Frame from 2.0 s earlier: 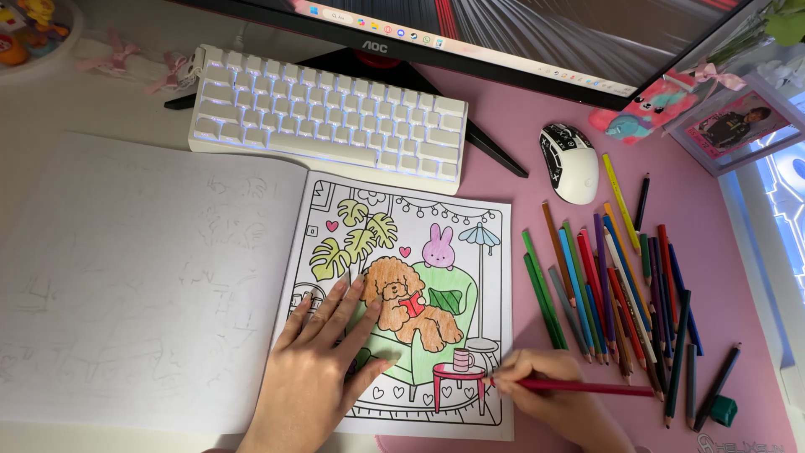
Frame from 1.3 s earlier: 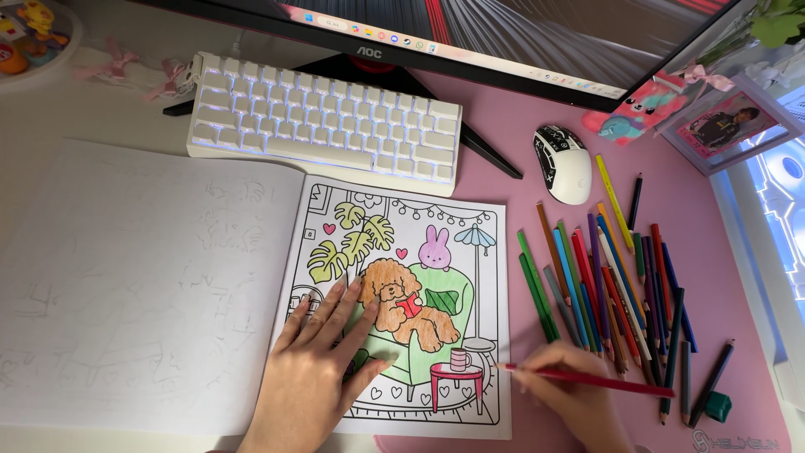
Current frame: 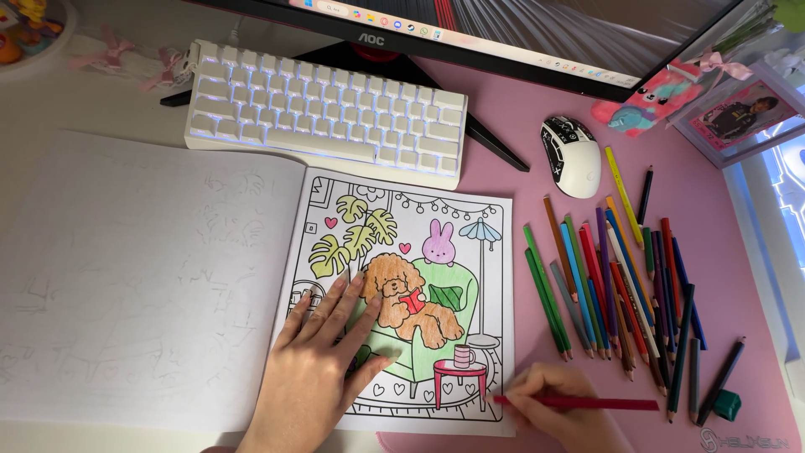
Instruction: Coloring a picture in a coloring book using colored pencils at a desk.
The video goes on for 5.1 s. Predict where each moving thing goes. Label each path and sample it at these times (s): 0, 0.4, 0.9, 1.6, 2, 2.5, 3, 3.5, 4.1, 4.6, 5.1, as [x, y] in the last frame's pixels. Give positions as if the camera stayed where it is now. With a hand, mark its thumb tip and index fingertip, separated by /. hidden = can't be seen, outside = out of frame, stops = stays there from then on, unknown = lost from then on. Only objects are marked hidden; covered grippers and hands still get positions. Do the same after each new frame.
red colored pencil: [572, 403] [571, 405] [568, 401] [569, 402] [576, 399] [575, 406] [575, 409] [581, 432] [576, 436] [568, 435] [569, 436]
right hand: [509, 402]/[522, 409] [508, 414]/[520, 414] [505, 414]/[517, 414] [505, 418]/[512, 416] [511, 402]/[520, 403] [506, 416]/[520, 415] [505, 417]/[517, 422] [499, 427]/[502, 421] [494, 423]/[502, 426] [492, 419]/[501, 424] [497, 421]/[509, 427]

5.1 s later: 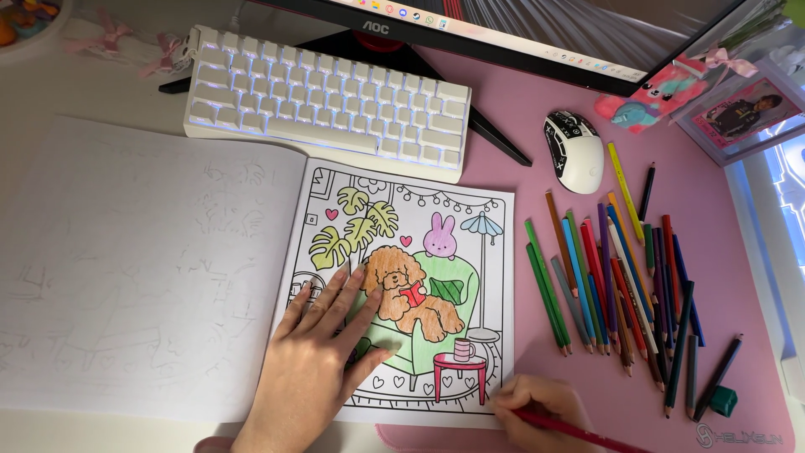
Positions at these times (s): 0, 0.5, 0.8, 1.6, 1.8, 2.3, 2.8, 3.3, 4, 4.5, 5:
red colored pencil: [569, 430] [575, 378] [573, 374] [575, 376] [578, 370] [528, 387] [527, 388] [530, 391] stops
right hand: [497, 415]/[509, 421] [501, 375]/[508, 378] [501, 375]/[514, 374] [499, 370]/[510, 372] [503, 359]/[508, 358] [461, 380]/[475, 382] [462, 390]/[479, 384] [460, 391]/[477, 385] [460, 387]/[474, 384] [459, 378]/[471, 380] [463, 378]/[485, 378]

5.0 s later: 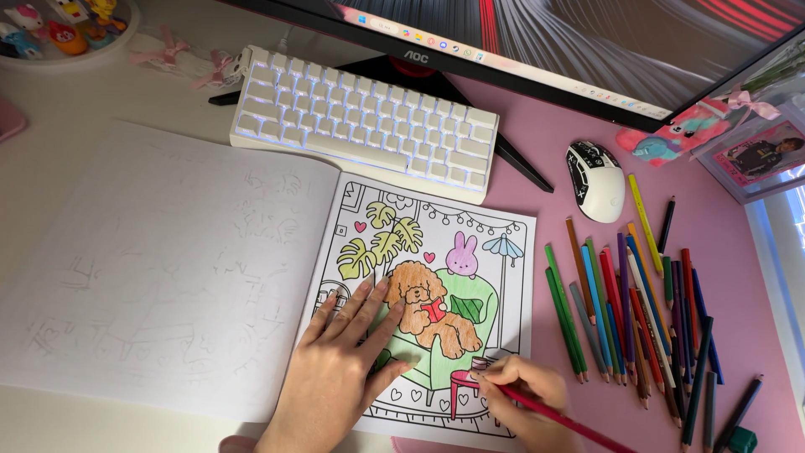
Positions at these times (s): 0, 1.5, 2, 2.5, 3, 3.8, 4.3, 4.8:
red colored pencil: [553, 415] [551, 406] [523, 425] [511, 419] [512, 420] [504, 422] [529, 419] [532, 427]
right hand: [481, 394]/[505, 396] [472, 390]/[484, 392] [495, 400]/[498, 403] [488, 403]/[490, 401] [485, 400]/[486, 399] [476, 405]/[477, 401] [510, 409]/[514, 400] [522, 417]/[524, 418]

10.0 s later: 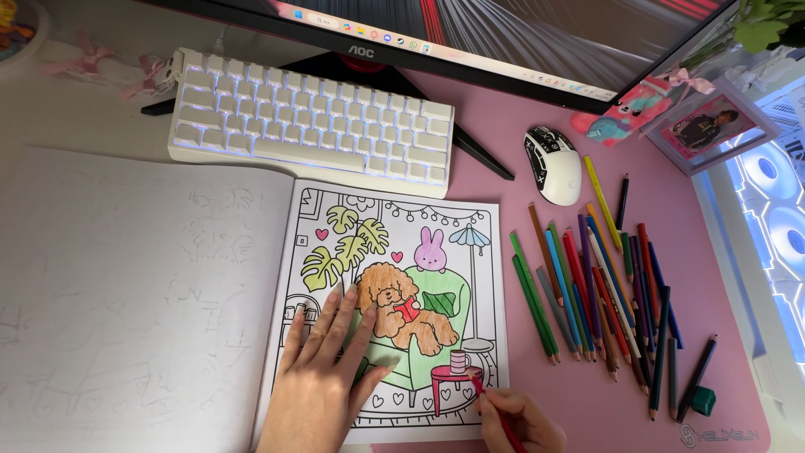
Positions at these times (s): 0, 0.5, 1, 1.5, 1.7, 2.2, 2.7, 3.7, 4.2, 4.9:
right hand: [485, 409]/[490, 408] [488, 411]/[490, 406] [484, 414]/[486, 416] [470, 416]/[474, 417] [472, 417]/[476, 416] [472, 415]/[475, 414] [471, 412]/[473, 413] [475, 412]/[476, 411] [469, 412]/[469, 409] [481, 411]/[482, 413]

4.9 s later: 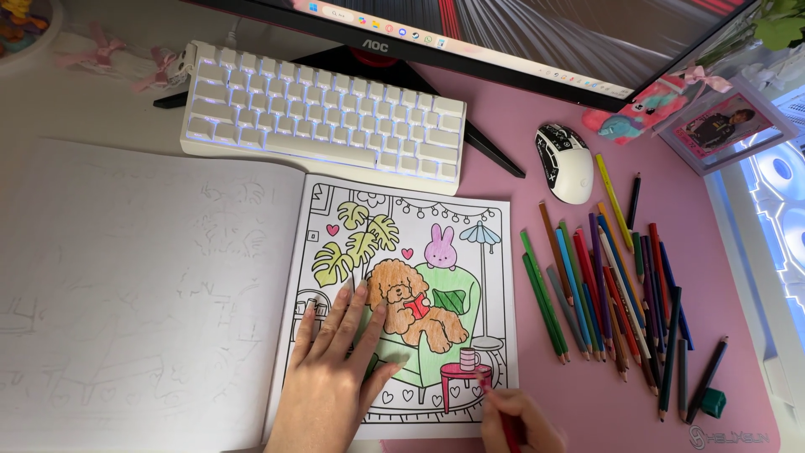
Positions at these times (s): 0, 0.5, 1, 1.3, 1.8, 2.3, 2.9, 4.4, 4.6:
red colored pencil: [502, 416] [490, 416] [485, 413] [492, 413] [510, 412] [522, 410] stops
right hand: [487, 409]/[489, 411] [476, 412]/[480, 411] [470, 409]/[471, 409] [479, 413]/[480, 411] [499, 407]/[500, 402] [521, 405]/[518, 402] [506, 397]/[505, 397] stops

